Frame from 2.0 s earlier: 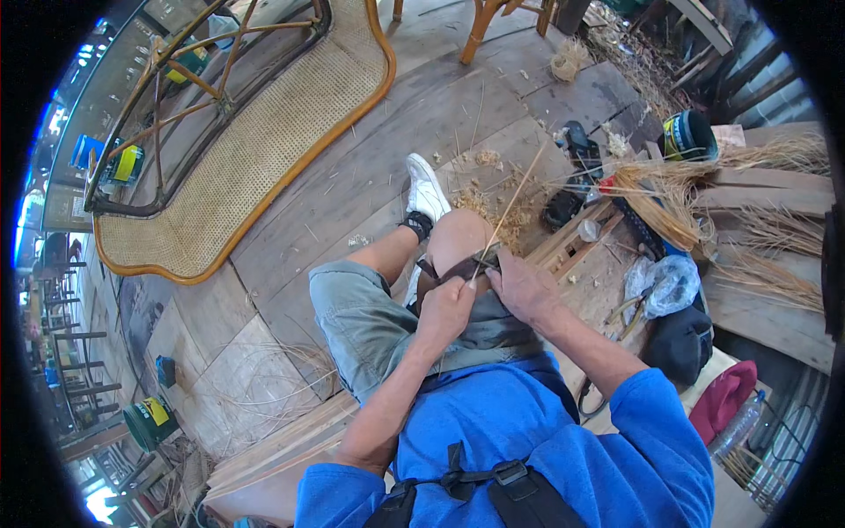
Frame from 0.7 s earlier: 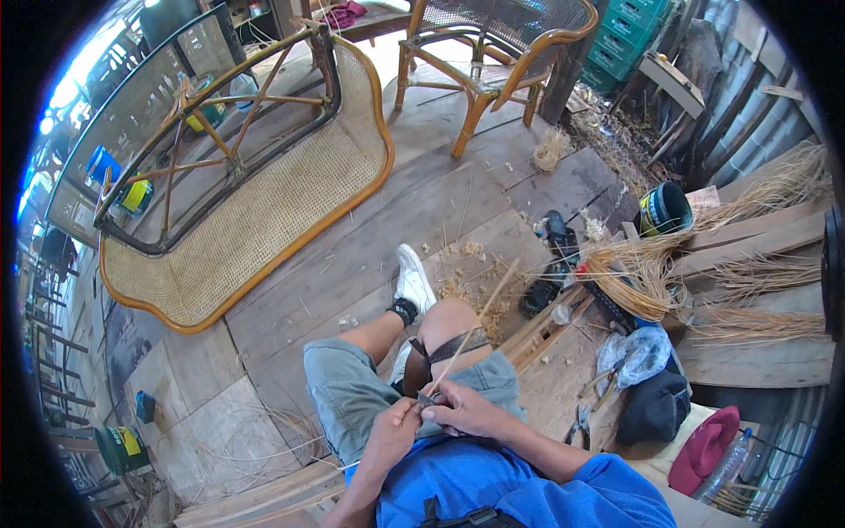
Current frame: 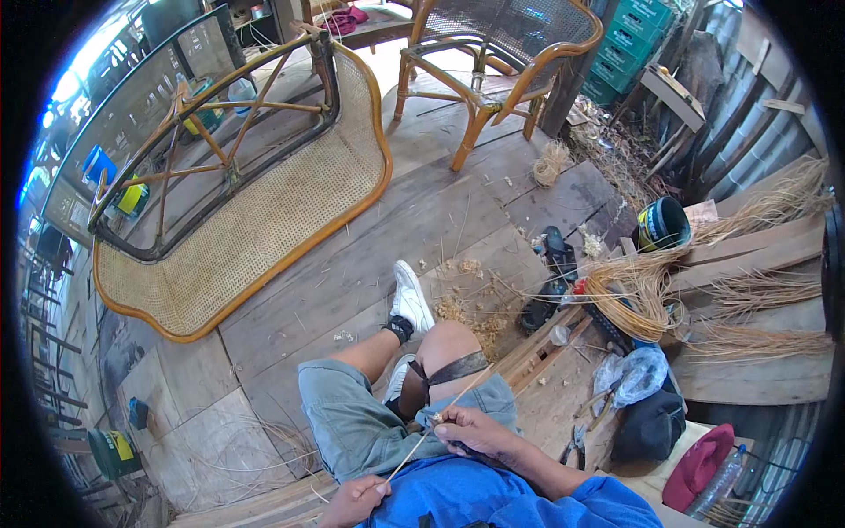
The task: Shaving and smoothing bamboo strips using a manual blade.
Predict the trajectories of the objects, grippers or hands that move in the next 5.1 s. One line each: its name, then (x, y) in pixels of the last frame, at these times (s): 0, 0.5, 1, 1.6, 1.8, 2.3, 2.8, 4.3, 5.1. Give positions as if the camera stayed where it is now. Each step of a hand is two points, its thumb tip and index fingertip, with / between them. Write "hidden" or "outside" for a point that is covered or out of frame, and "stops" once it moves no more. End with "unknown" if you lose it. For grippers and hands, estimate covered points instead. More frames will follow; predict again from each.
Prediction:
knife with black wrapped handle: (462, 442) (482, 418) (455, 437) (487, 416) (538, 379) (437, 455) (477, 428) (523, 375) (508, 343)
thin bamboo strip: (425, 436) (427, 427) (425, 424) (426, 438) (373, 459) (407, 418) (408, 454) (318, 430) (423, 391)
left hand: (382, 487)/(387, 491) (404, 452)/(398, 436) (417, 440)/(417, 437) (414, 458)/(414, 453) (371, 477)/(372, 474) (394, 440)/(398, 436) (387, 481)/(388, 480) (302, 451)/(301, 450) (369, 453)/(374, 454)
right hand: (437, 427)/(437, 428) (456, 395)/(458, 392) (427, 428)/(427, 419) (462, 388)/(462, 385) (519, 343)/(515, 345) (403, 442)/(399, 433) (445, 404)/(445, 407) (523, 332)/(513, 344) (518, 300)/(511, 307)

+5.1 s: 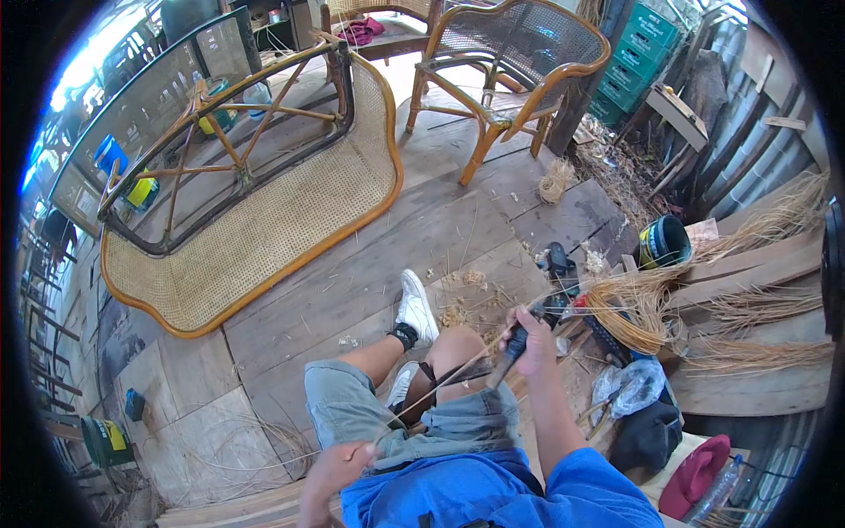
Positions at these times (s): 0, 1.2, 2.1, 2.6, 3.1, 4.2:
knife with black wrapped handle: (512, 350) (477, 429) (483, 415) (467, 432) (445, 443) (495, 414)
thin bamboo strip: (429, 393) (447, 396) (441, 406) (438, 401) (427, 420) (410, 447)
left hand: (373, 453)/(377, 454) (427, 420)/(425, 420) (420, 435)/(415, 441) (416, 441)/(410, 441) (414, 445)/(410, 450) (304, 506)/(295, 499)
right hand: (522, 309)/(516, 316) (464, 400)/(455, 403) (471, 376)/(461, 388) (441, 411)/(435, 414) (431, 427)/(425, 428) (476, 385)/(475, 392)

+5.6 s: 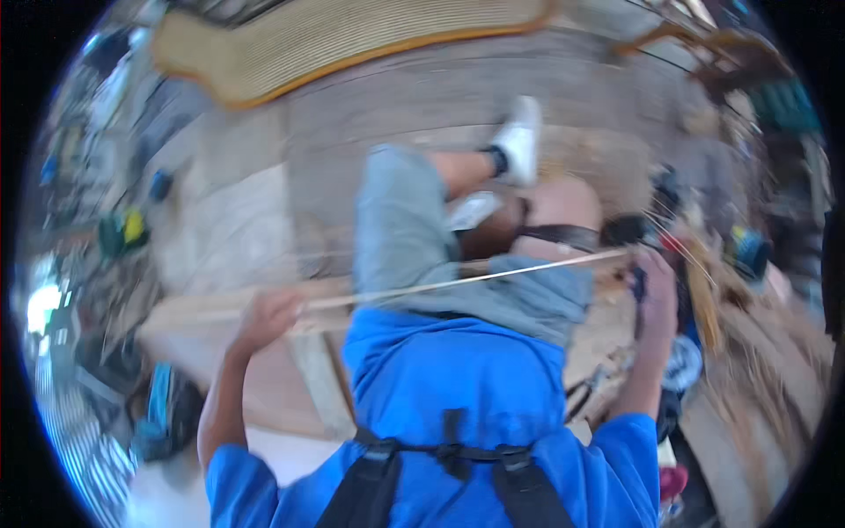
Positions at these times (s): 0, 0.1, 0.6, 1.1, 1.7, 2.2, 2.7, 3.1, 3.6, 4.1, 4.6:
knife with black wrapped handle: (638, 284) (658, 291) (624, 298) (604, 317) (578, 338) (642, 278) (633, 237) (671, 253) (672, 321) (690, 289) (672, 293)
thin bamboo strip: (456, 282) (269, 260) (216, 259) (265, 262) hidden hidden hidden hidden hidden hidden hidden
long thin bamboo strip: hidden hidden hidden hidden hidden hidden (669, 249) (675, 244) (598, 264) (540, 217) (515, 253)
left hand: (292, 309)/(294, 313) (227, 260)/(230, 266) (119, 234)/(119, 232) (268, 266)/(268, 268) (323, 255)/(328, 257) (330, 195)/(336, 197) (333, 192)/(333, 187) (402, 166)/(398, 146) (500, 252)/(500, 266) (226, 186)/(244, 190) (272, 230)/(260, 241)
right hand: (640, 249)/(636, 253) (677, 259)/(671, 263) (628, 289)/(629, 297) (601, 323)/(598, 316) (578, 309)/(577, 309) (655, 247)/(652, 253) (648, 225)/(645, 227) (647, 224)/(641, 226) (624, 257)/(609, 252) (712, 275)/(704, 274) (691, 277)/(686, 276)

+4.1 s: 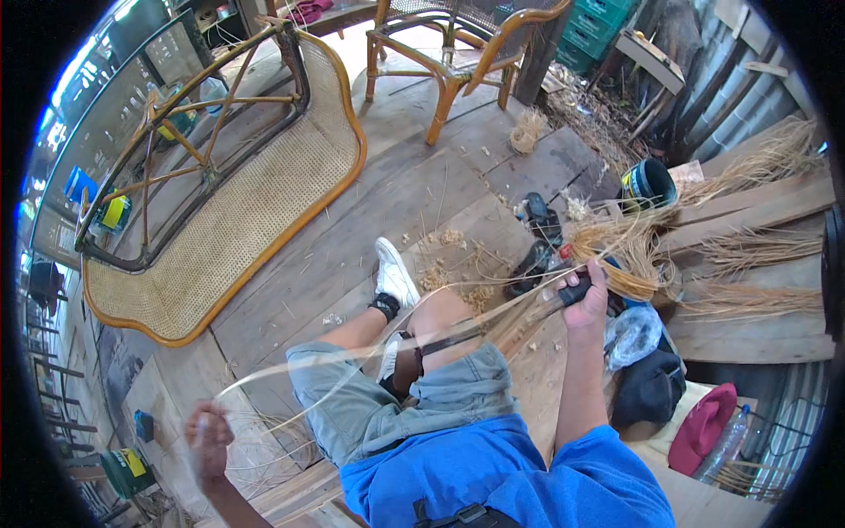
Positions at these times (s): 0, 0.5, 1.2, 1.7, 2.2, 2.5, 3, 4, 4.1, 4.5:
knife with black wrapped handle: (568, 296) (569, 304) (546, 354) (536, 396) stops
long thin bamboo strip: (396, 348) (418, 372) (502, 354) (479, 346) (469, 363) (459, 372) (452, 378) (451, 371) (460, 365) (379, 414)
metal shears with black loop handles: hidden hidden hidden (574, 417) (582, 424) (585, 360) (571, 377) (504, 367) (499, 367) (536, 368)
left hand: (203, 415)/(216, 414) (250, 435)/(247, 446) (495, 362)/(489, 351) (471, 352)/(465, 355) (465, 370)/(461, 368) (453, 377)/(449, 377) (446, 383)/(443, 385) (449, 375)/(447, 374) (458, 371)/(455, 371) (463, 374)/(458, 373)
right hand: (595, 258)/(587, 265) (587, 272)/(583, 274) (557, 313)/(546, 321) (565, 391)/(573, 384) (569, 418)/(578, 417) (571, 342)/(573, 349) (558, 358)/(559, 368) (494, 379)/(507, 366) (488, 382)/(503, 365) (524, 375)/(538, 375)

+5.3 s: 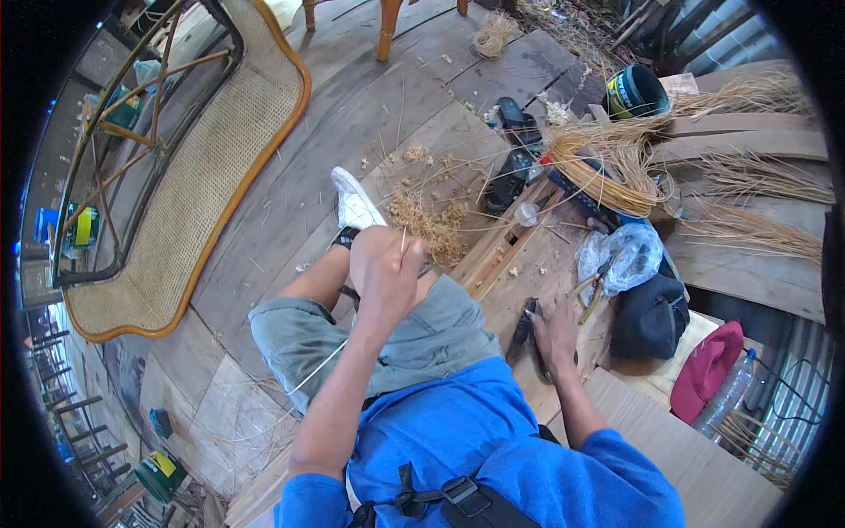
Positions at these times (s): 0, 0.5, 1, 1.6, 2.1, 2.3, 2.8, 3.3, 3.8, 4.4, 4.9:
long thin bamboo strip: (337, 351) (325, 335) (330, 303) (355, 374) (355, 371) (357, 379) (236, 353) (282, 327) (349, 290) (369, 264) (364, 225)
metal shears with black loop handles: (545, 341) (550, 345) (551, 340) (566, 328) (584, 227) (579, 213) (583, 258) (568, 316) (555, 329) stops
short bamboo strip offcut: hidden (488, 213) (493, 226) (469, 260) (468, 263) (466, 270) (377, 218) (298, 173) stops
left hand: (421, 250)/(419, 243) (471, 207)/(474, 218) (442, 266)/(425, 275) (362, 375)/(369, 386) (360, 374)/(368, 385) (364, 380)/(370, 391) (260, 343)/(270, 346) (197, 286)/(191, 276) (415, 441)/(432, 389) (343, 362)/(355, 359) (220, 448)/(221, 450)
right hand: (538, 317)/(557, 297) (527, 358)/(552, 331) (529, 357)/(552, 328) (557, 302)/(556, 314) (580, 187)/(568, 208) (575, 173)/(564, 194) (583, 229)/(575, 244) (562, 306)/(585, 288) (379, 285)/(352, 307) (392, 195)/(383, 192) (497, 82)/(494, 79)

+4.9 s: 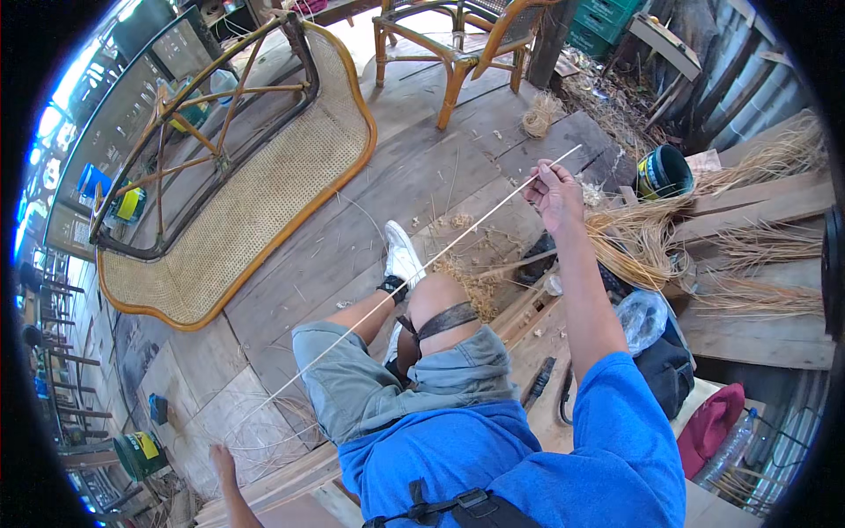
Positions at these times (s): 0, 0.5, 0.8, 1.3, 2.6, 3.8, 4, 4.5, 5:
knife with black wrapped handle: (539, 383) (539, 383) (539, 383) (544, 390) (460, 326) (458, 325) (461, 323) (444, 323) (536, 321)
long thin bamboo strip: (416, 275) (544, 249) (494, 286) (462, 314) (419, 358) (429, 334) (436, 333) (370, 420) (227, 452)
left hand: (222, 448)/(222, 450) (218, 435)/(215, 424) (417, 336)/(424, 328) (431, 359)/(423, 367) (307, 458)/(296, 453) (413, 341)/(399, 352) (434, 342)/(422, 353) outside (210, 470)/(206, 459)
right hand: (543, 166)/(540, 163) (651, 122)/(643, 126) (618, 251)/(625, 258) (549, 369)/(554, 368) (456, 333)/(469, 328) (456, 333)/(469, 328) (458, 334)/(471, 329) (443, 334)/(458, 329) (530, 299)/(532, 304)

